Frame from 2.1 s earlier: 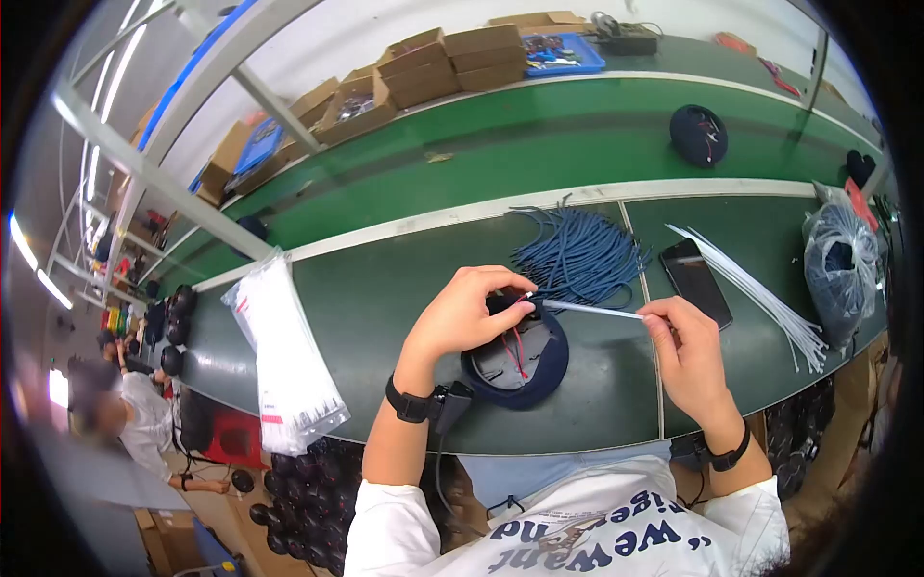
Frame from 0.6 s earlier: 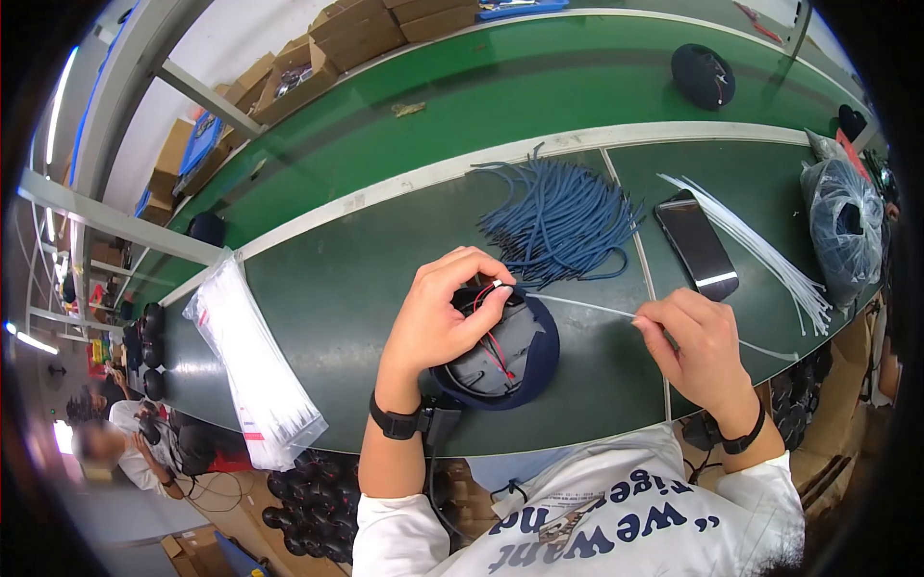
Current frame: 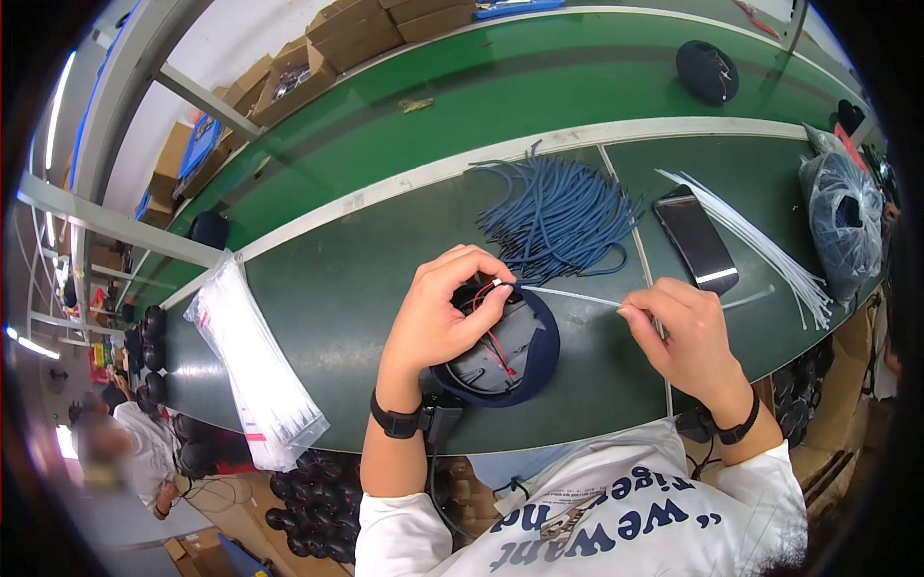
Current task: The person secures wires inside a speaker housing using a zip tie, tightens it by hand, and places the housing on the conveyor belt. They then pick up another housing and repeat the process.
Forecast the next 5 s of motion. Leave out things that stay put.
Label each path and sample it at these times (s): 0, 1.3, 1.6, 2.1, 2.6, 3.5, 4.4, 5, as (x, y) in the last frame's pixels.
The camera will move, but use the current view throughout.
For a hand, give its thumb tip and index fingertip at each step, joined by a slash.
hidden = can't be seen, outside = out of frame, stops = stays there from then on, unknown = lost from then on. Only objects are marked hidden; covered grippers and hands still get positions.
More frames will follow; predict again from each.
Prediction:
navy fabric-covered speaker housing with red wires: (495, 345) (497, 354) (496, 356) (500, 354) (504, 355) (510, 357) (514, 367) (517, 373)
white zip tie: (630, 306) (578, 283) (573, 287) (574, 276) (566, 282) (559, 289) (544, 303) (533, 310)
left hand: (503, 293)/(504, 281) (506, 293)/(503, 283) (511, 296)/(508, 284) (510, 293)/(507, 282) (512, 294)/(511, 282) (518, 301)/(519, 285) (522, 307)/(524, 293) (523, 314)/(519, 296)
right hand: (624, 314)/(632, 310) (579, 288)/(583, 281) (571, 293)/(575, 286) (568, 277)/(570, 275) (559, 286)/(558, 278) (566, 293)/(570, 290) (557, 305)/(557, 304) (553, 307)/(548, 301)

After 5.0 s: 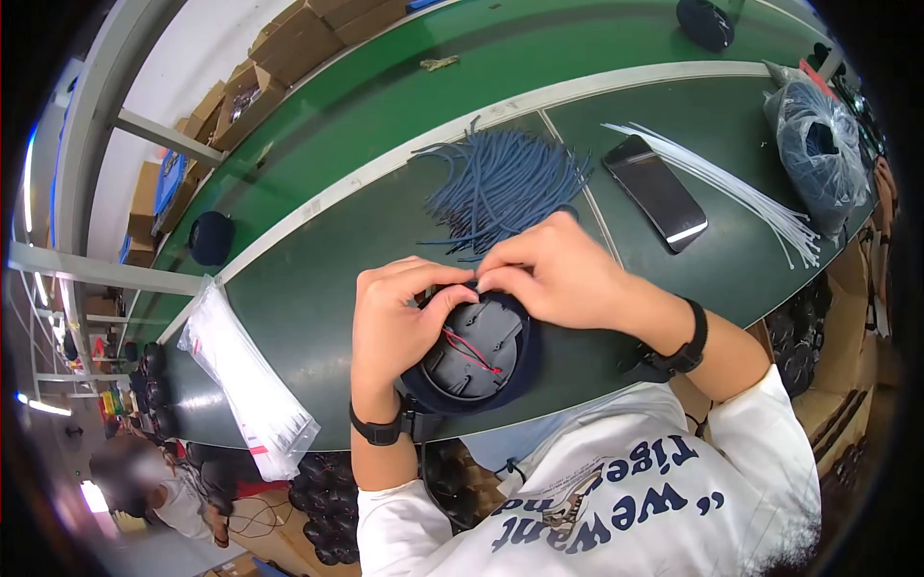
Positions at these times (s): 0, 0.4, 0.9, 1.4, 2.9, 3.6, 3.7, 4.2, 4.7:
navy fabric-covered speaker housing with red wires: (469, 349) (473, 348) (468, 342) (476, 351) (478, 355) (504, 326) (503, 319) (503, 314) (498, 310)
white zip tie: (475, 284) (486, 272) (533, 308) (530, 292) (528, 296) (568, 360) (558, 371) (553, 370) (555, 358)
left hand: (467, 290)/(460, 272) (463, 289)/(445, 264) (522, 373)/(506, 366) (490, 286)/(490, 264) (493, 320)/(502, 305) (493, 403)/(432, 282) (517, 394)/(445, 274) (514, 370)/(445, 267) (543, 370)/(536, 350)
right hand: (494, 278)/(490, 273) (515, 251)/(509, 227) (544, 288)/(536, 293) (529, 281)/(526, 277) (551, 229)/(544, 237) (557, 380)/(517, 251) (547, 380)/(508, 245) (547, 378)/(515, 246) (568, 360)/(575, 348)

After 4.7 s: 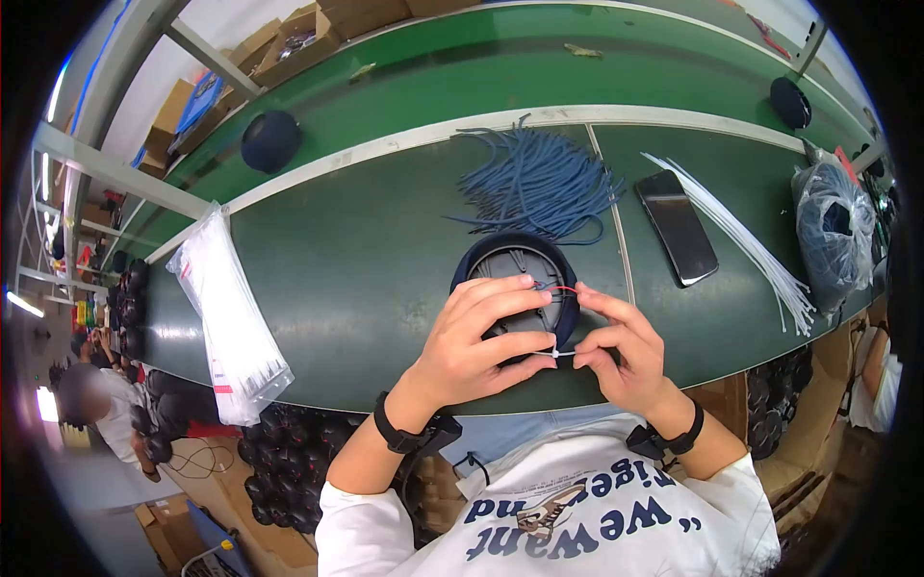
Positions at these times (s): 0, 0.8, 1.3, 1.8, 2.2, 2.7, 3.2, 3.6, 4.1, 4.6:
left hand: (544, 363)/(546, 339) (538, 363)/(531, 337) (523, 368)/(475, 240) (526, 372)/(501, 231) (513, 362)/(493, 240) (527, 357)/(503, 240) (540, 357)/(505, 241) (538, 356)/(510, 254) (531, 353)/(512, 256) (528, 352)/(501, 245)
right hand: (570, 358)/(580, 348) (611, 348)/(618, 335) (541, 375)/(547, 229) (538, 368)/(528, 228) (545, 372)/(535, 231) (601, 296)/(579, 248) (565, 295)/(571, 281) (583, 308)/(569, 274) (589, 300)/(555, 262) (573, 297)/(550, 253)

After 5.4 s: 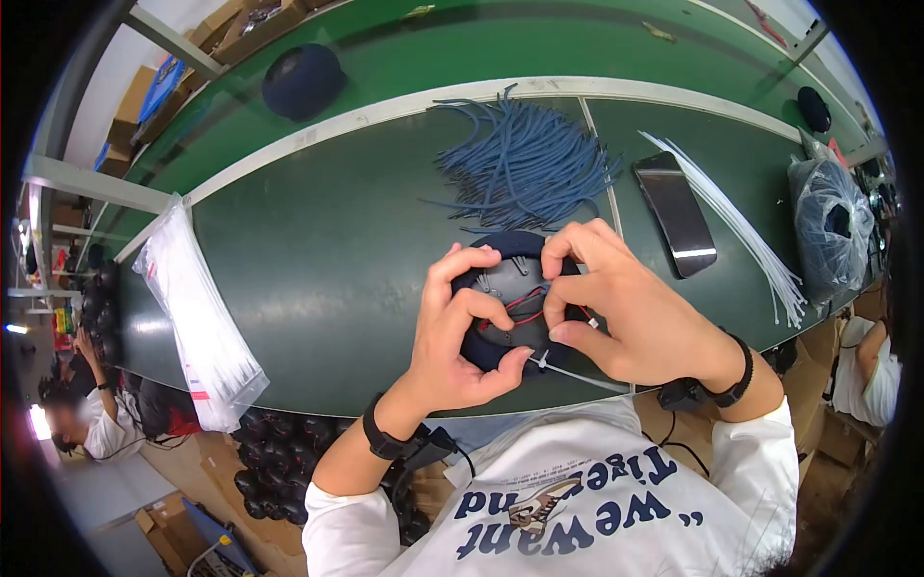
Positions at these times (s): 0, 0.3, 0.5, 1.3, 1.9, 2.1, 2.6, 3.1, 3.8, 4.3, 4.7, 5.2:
navy fabric-covered speaker housing with red wires: (517, 300) (516, 306) (521, 305) (516, 301) (519, 304) (511, 297) (518, 302) (518, 299) (553, 306) (583, 306) stops
white zip tie: (557, 369) (566, 367) (567, 370) (566, 367) (563, 371) (560, 368) (557, 371) (555, 370) (625, 313) (654, 296) (645, 301) (640, 285)
left hand: (523, 353)/(503, 322) (493, 324)/(478, 275) (496, 321)/(492, 280) (545, 375)/(544, 345) (538, 373)/(513, 299) (527, 365)/(506, 264) (523, 380)/(475, 237) (508, 371)/(480, 239) (544, 391)/(516, 239) (582, 382)/(580, 242) (585, 379)/(586, 246) (585, 379)/(593, 255)
right hand: (573, 331)/(558, 314) (553, 320)/(562, 227) (566, 299)/(557, 259) (578, 383)/(591, 369) (633, 326)/(613, 307) (557, 301)/(542, 262) (553, 380)/(552, 233) (556, 371)/(550, 229) (644, 287)/(632, 265) (675, 284)/(675, 259) (661, 312)/(663, 298) (646, 294)/(644, 268)

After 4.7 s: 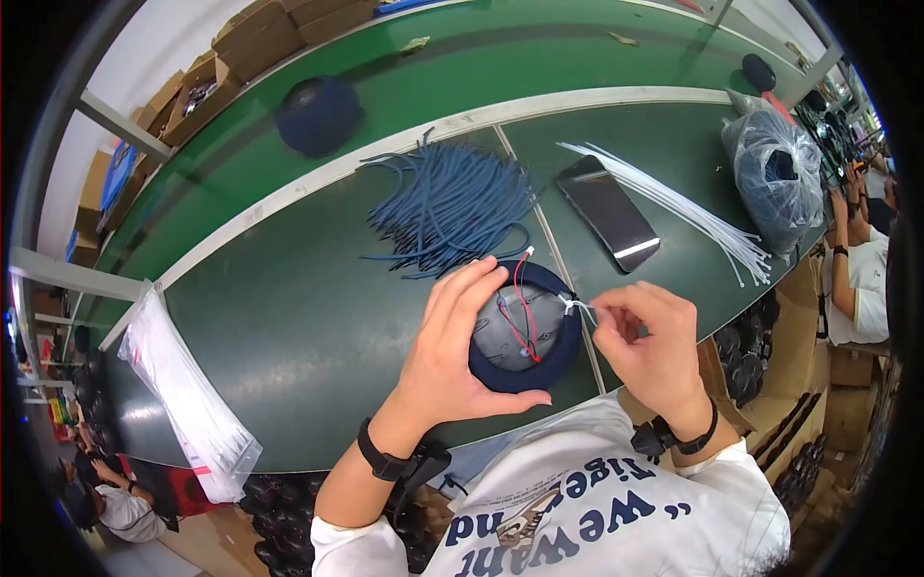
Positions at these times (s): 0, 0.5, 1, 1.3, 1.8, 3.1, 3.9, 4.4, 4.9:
navy fabric-covered speaker housing with red wires: (520, 326) (518, 326) (517, 325) (522, 325) (520, 326) (509, 328) (505, 340) stops
white zip tie: (582, 306) (570, 292) (567, 283) (573, 285) (568, 299) (558, 314) (569, 332) stops
blue cord: hidden hidden hidden hidden hidden hidden (425, 217) (516, 240) (548, 281)
left hand: (541, 392)/(506, 270) (541, 392)/(514, 277) (541, 392)/(510, 274) (540, 393)/(508, 275) (540, 395)/(509, 275) (515, 407)/(487, 270) (426, 216)/(412, 207) (449, 266)/(440, 241) (464, 334)/(477, 311)
right hand: (601, 312)/(599, 299) (580, 300)/(570, 276) (575, 332)/(555, 294) (601, 310)/(596, 277) (586, 295)/(594, 296) (578, 335)/(554, 333) (573, 268)/(567, 256) (543, 265)/(497, 215) (640, 246)/(586, 211)

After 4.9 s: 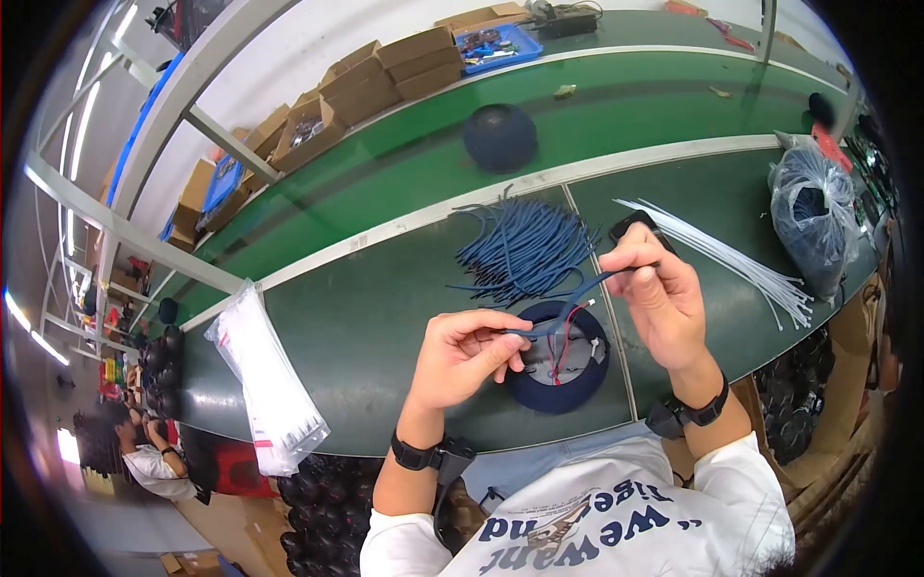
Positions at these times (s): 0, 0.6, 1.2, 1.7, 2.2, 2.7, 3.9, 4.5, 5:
navy fabric-covered speaker housing with red wires: (556, 356) (556, 356) (556, 356) (556, 356) (556, 356) (548, 343) stops
white zip tie: (599, 349) hidden hidden hidden hidden (595, 337) (588, 329) hidden hidden
blue cord: (573, 300) (518, 322) (525, 318) (521, 318) (595, 335) (618, 386) (557, 366) hidden hidden
left hand: (515, 340)/(526, 324) (520, 324)/(505, 309) (515, 323)/(512, 302) (516, 327)/(507, 309) (534, 393)/(515, 303) (535, 396)/(541, 341) (528, 391)/(552, 339) (532, 388)/(552, 339) (538, 376)/(561, 342)
right hand: (631, 272)/(594, 248) (533, 325)/(525, 313) (536, 321)/(530, 312) (533, 330)/(525, 317) (562, 334)/(555, 318) (589, 381)/(578, 372) (571, 389)/(566, 381) (577, 389)/(570, 381) (586, 384)/(568, 367)

